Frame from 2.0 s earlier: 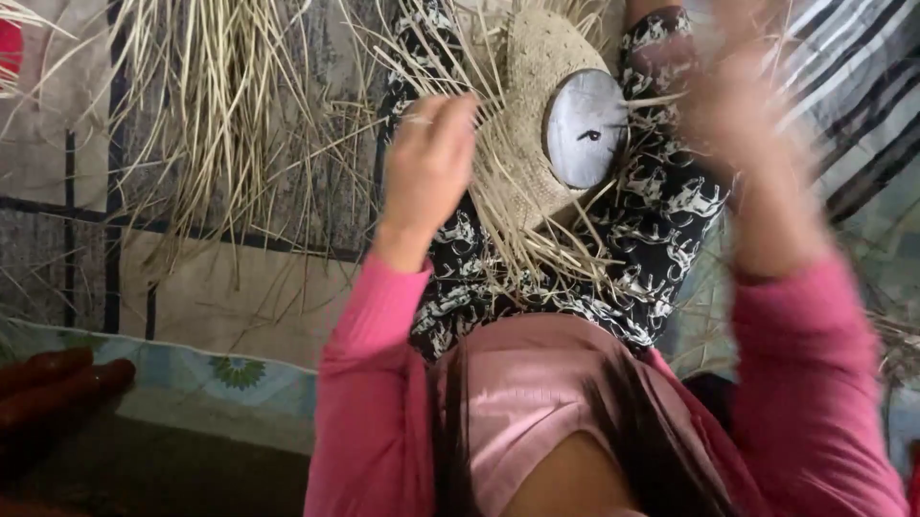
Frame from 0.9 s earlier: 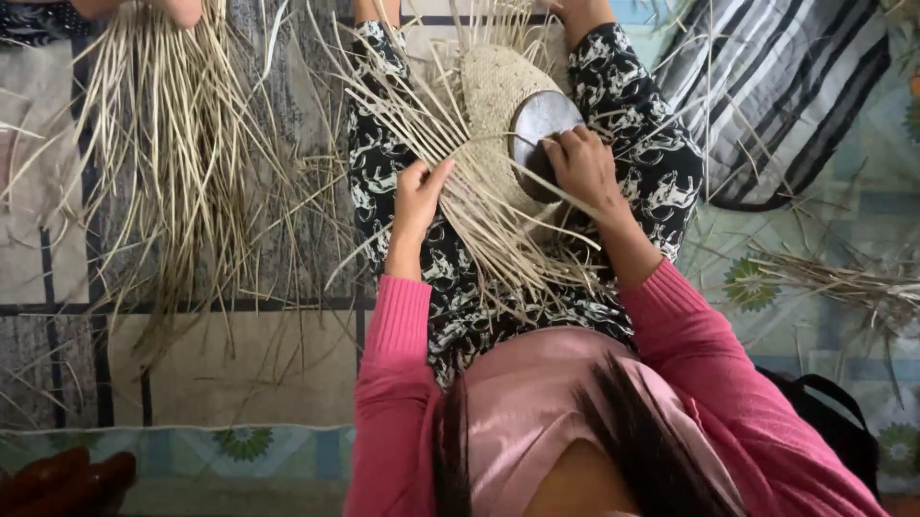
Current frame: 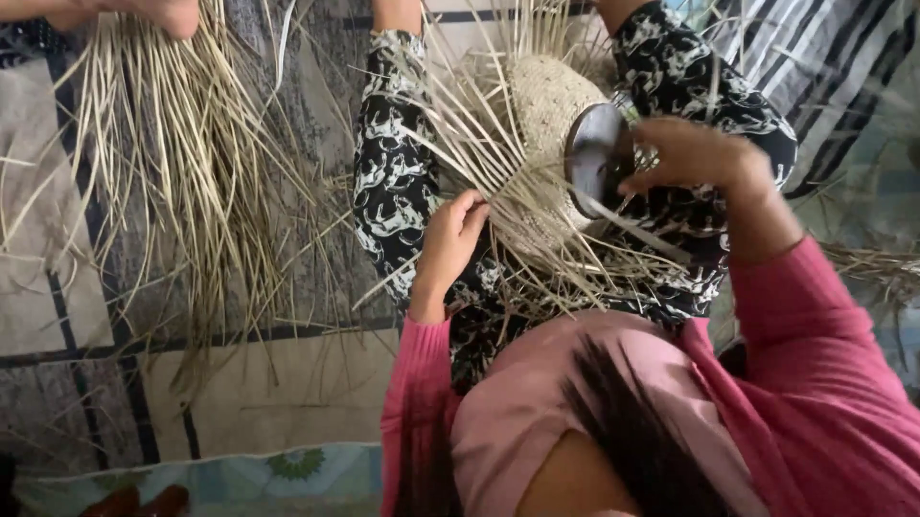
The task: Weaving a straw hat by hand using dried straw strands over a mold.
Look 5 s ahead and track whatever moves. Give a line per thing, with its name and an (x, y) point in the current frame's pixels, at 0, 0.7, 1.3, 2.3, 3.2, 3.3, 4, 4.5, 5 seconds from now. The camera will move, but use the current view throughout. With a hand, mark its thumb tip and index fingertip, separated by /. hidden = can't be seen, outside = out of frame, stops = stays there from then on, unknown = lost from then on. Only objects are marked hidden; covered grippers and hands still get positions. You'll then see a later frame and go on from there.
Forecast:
partly woven straw hat on a mold: (553, 155) (587, 139) (590, 144) (577, 155) (584, 153) (584, 155) (593, 154) stops
left hand: (493, 211)/(489, 211) (511, 210)/(504, 223) (422, 307)/(393, 274) (491, 219)/(487, 223) (446, 252)/(440, 265) (447, 253)/(441, 266) (453, 265)/(450, 275) (455, 270)/(455, 269) (506, 216)/(501, 213)
right hand: (619, 197)/(624, 159) (540, 159)/(547, 163) (541, 143)/(549, 145) (552, 136)/(549, 140) (568, 137)/(561, 143) (566, 137)/(559, 142) (559, 140)/(557, 144) (561, 139)/(561, 143) (566, 140)/(564, 150)

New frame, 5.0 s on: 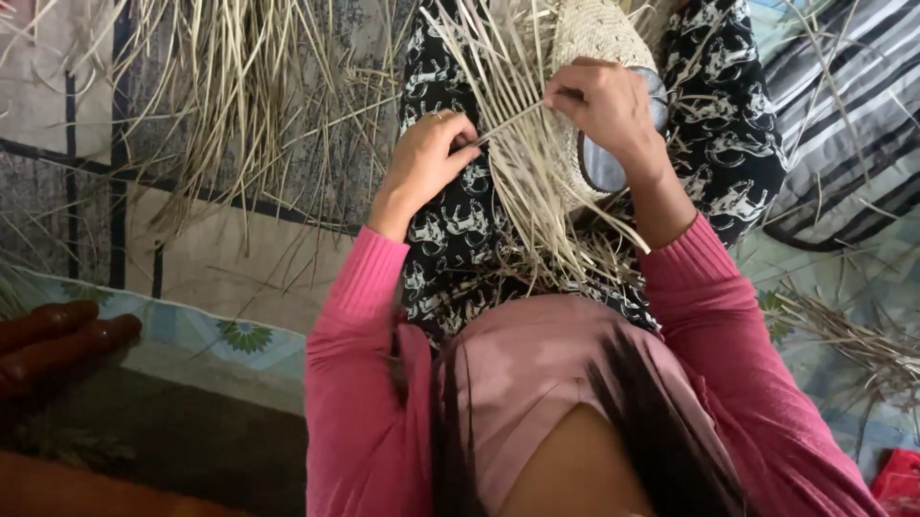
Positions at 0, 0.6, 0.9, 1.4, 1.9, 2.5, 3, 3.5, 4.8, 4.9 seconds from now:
partly woven straw hat on a mold: (586, 109) (593, 112) (589, 112) (590, 113) (587, 111) (587, 103) (594, 102) (602, 108) stops
left hand: (473, 150)/(469, 144) (478, 143)/(473, 152) (499, 128)/(495, 150) (493, 136)/(495, 137) (496, 141)/(497, 143) (496, 144)/(494, 148) (498, 143)/(501, 148) (492, 145)/(500, 149) (502, 145)/(506, 140) (503, 143)/(506, 145)
right hand: (559, 87)/(552, 97) (563, 85)/(556, 94) (560, 83)/(557, 94) (562, 91)/(558, 97) (617, 62)/(618, 63) (554, 129)/(553, 100) (542, 176)/(503, 128) (507, 143)/(512, 136) (501, 137)/(511, 129) (508, 142)/(516, 134)

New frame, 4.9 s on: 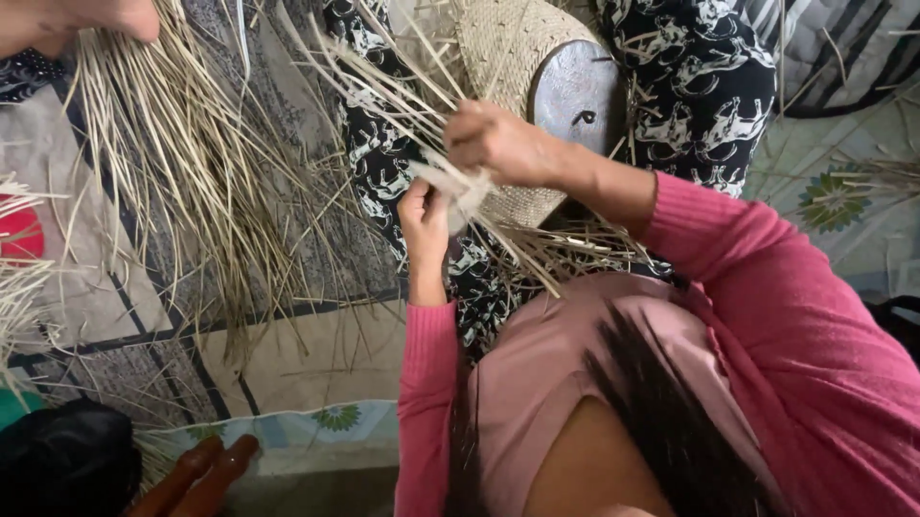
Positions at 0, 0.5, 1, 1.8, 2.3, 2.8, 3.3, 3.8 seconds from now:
left hand: (453, 179)/(456, 180) (456, 175)/(452, 183) (450, 174)/(455, 167) (457, 174)/(458, 165) (444, 159)/(455, 164) (451, 162)/(448, 148) (450, 161)/(457, 160) (453, 167)/(451, 155)
right hand: (450, 182)/(455, 169) (498, 228)/(462, 173) (452, 166)/(458, 155) (453, 148)/(460, 142) (462, 171)/(454, 165) (447, 158)/(449, 137) (467, 172)/(465, 166) (449, 135)/(465, 143)

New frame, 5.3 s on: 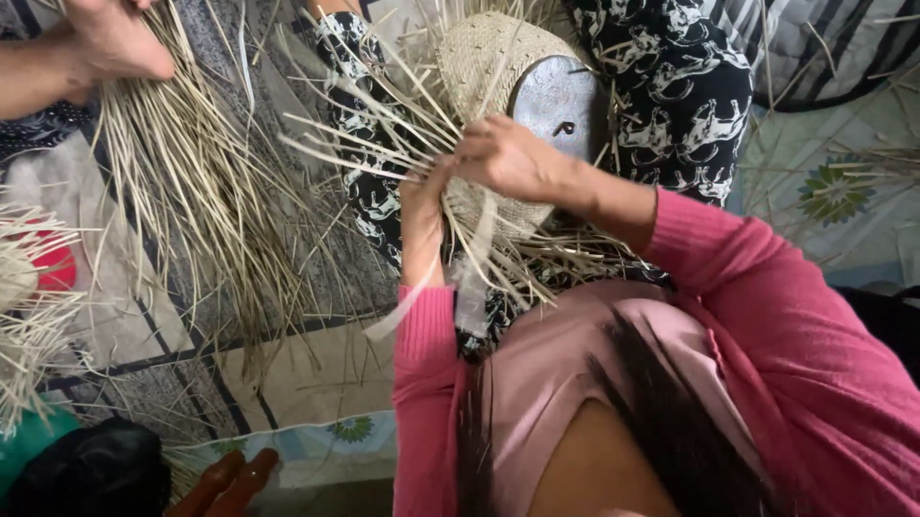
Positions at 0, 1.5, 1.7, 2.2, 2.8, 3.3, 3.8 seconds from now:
partly woven straw hat on a mold: (517, 115) (522, 116) (520, 119) (515, 122) (512, 105) (505, 115) (476, 115)
left hand: (451, 162)/(453, 161) (458, 154)/(463, 154) (465, 154)/(464, 154) (469, 157)/(467, 149) (456, 134)/(446, 123) (444, 117)/(421, 115) (410, 124)/(333, 147)
right hand: (468, 140)/(464, 132) (485, 168)/(472, 161) (484, 179)/(483, 175) (429, 145)/(442, 118) (478, 164)/(499, 161) (519, 203)/(529, 195) (587, 218)/(596, 219)

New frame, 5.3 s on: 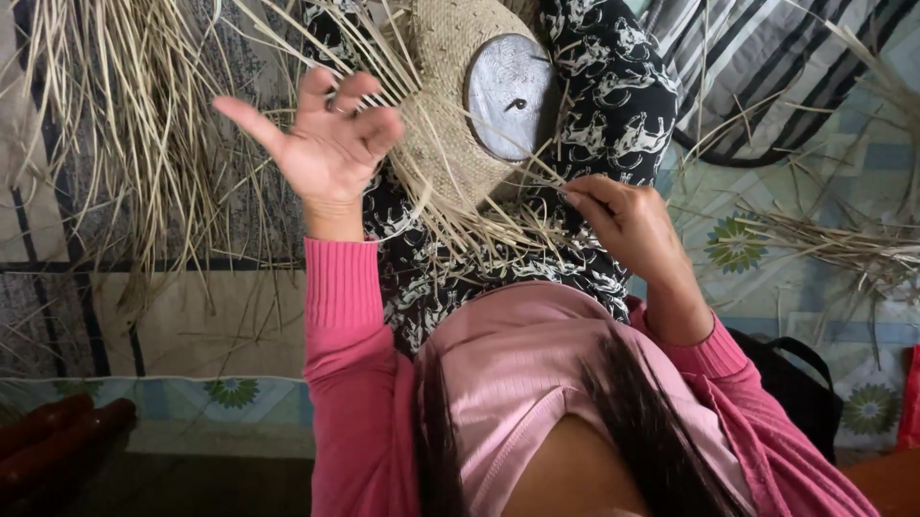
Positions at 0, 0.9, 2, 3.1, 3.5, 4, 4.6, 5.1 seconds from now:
partly woven straw hat on a mold: (469, 103) (461, 92) (460, 100) (457, 120) (448, 129) (475, 106) (478, 102) (468, 117)
left hand: (226, 97)/(335, 73) (506, 151)/(512, 141) (564, 182)/(562, 181) (580, 210)/(578, 194) (276, 208)/(332, 146) (427, 183)/(432, 182) (342, 213)/(334, 193) (405, 174)/(404, 179)
right hand: (574, 196)/(569, 188) (562, 188)/(561, 186) (572, 193)/(572, 192) (647, 134)/(632, 142) outside (427, 144)/(427, 150) (435, 120)/(436, 129) (431, 129)/(426, 136)

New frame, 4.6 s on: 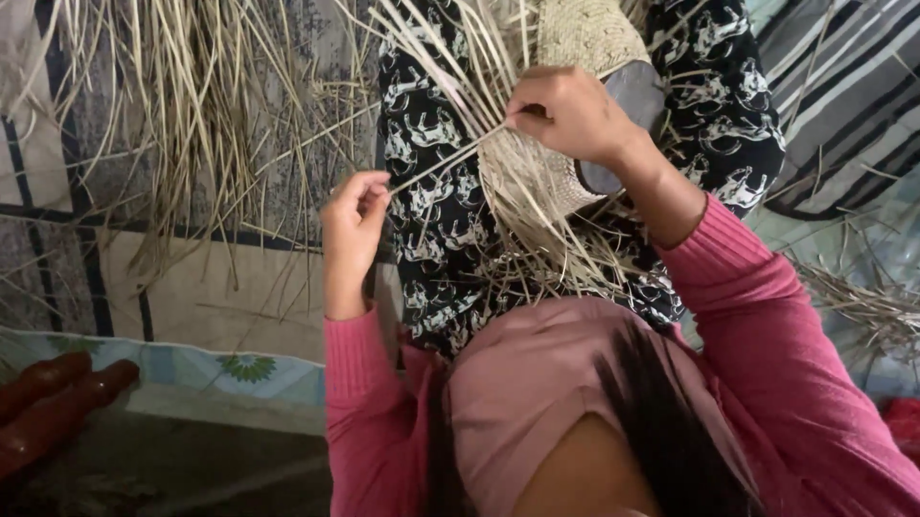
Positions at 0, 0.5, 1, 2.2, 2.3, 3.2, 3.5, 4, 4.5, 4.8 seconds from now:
partly woven straw hat on a mold: (586, 109) (568, 123) (561, 126) (582, 111) (579, 111) (572, 113) (565, 105) (557, 102) (552, 103) (547, 103)
left hand: (393, 195)/(389, 172) (464, 161)/(461, 167) (425, 191)/(418, 194) (466, 154)/(473, 154) (471, 147)/(481, 158) (474, 149)/(471, 167) (470, 142)/(470, 164) (472, 146)/(469, 165) (465, 148)/(465, 169) (468, 148)/(465, 172)
right hand: (517, 113)/(517, 123) (510, 121)/(504, 128) (506, 113)/(503, 121) (496, 127)/(503, 133) (502, 125)/(504, 133) unknown

